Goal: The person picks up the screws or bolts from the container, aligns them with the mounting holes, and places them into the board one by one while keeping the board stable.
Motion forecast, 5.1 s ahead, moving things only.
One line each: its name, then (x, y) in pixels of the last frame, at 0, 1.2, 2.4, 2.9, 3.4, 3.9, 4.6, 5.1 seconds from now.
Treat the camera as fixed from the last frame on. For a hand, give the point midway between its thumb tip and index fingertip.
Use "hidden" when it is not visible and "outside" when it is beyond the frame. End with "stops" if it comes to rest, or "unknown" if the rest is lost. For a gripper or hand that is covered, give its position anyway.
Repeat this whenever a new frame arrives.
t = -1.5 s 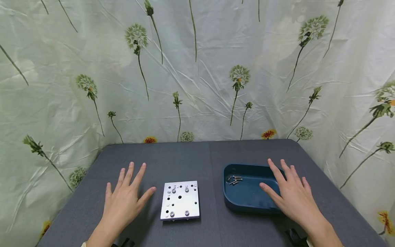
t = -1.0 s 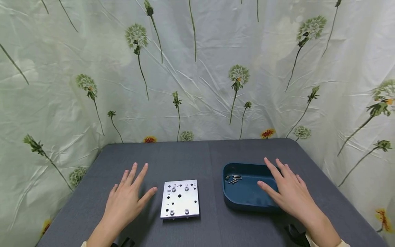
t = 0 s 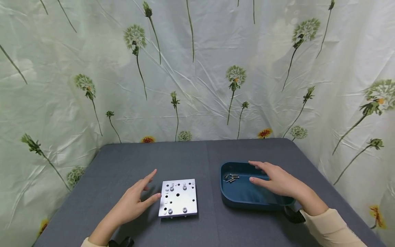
left hand: (156, 183) (161, 199) unknown
right hand: (247, 173) (240, 172) (236, 180) (237, 180) (238, 182) stops

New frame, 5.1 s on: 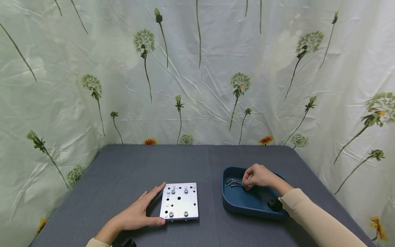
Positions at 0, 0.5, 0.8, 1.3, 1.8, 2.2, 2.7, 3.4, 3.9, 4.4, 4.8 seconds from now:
thin silver screw: (238, 180) (240, 178) (241, 177) (236, 177) (233, 174) (230, 173) (218, 173) (206, 175) (200, 177) (196, 180) (193, 184)
right hand: (243, 186) (243, 183) (244, 181) (239, 178) (236, 176) (233, 174) (221, 175) (208, 176) (201, 177) (196, 180) (194, 183)

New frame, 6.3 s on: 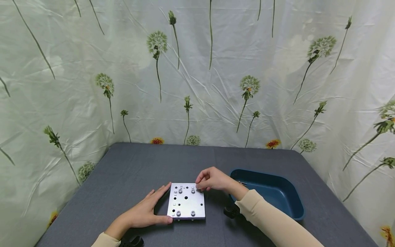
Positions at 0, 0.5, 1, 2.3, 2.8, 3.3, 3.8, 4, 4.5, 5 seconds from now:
right hand: (195, 187) (194, 188) (195, 187) (209, 180) (216, 178) (222, 178) (230, 178) (233, 178) (238, 180) (238, 185)

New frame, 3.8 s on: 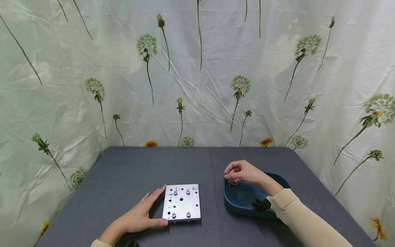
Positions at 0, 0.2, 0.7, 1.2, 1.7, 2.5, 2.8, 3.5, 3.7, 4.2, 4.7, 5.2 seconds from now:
thin silver screw: hidden hidden hidden hidden hidden (230, 188) (230, 188) (229, 187) (229, 187) (230, 185) (232, 182) (233, 174)
right hand: (224, 178) (227, 177) (232, 179) (233, 185) (234, 186) (231, 190) (231, 190) (232, 190) (233, 191) (234, 190) (235, 185) (236, 176)

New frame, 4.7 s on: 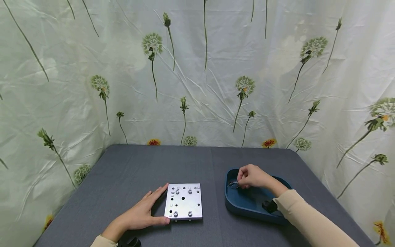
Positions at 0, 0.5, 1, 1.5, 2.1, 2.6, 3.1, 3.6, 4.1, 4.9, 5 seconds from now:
thin silver screw: (235, 183) (236, 174) (229, 171) (222, 170) (216, 171) (213, 172) (206, 173) (199, 177) (192, 182) (187, 186) (187, 186)
right hand: (238, 185) (239, 177) (231, 173) (224, 173) (219, 173) (215, 174) (209, 175) (201, 180) (195, 183) (188, 187) (187, 187)

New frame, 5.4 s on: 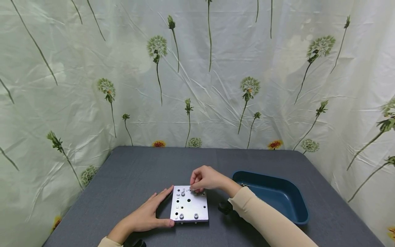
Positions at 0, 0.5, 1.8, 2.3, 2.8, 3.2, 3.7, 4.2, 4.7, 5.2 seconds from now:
right hand: (189, 190) (186, 190) (186, 189) (195, 184) (207, 180) (217, 177) (228, 178) (237, 180) (244, 185) (244, 189)

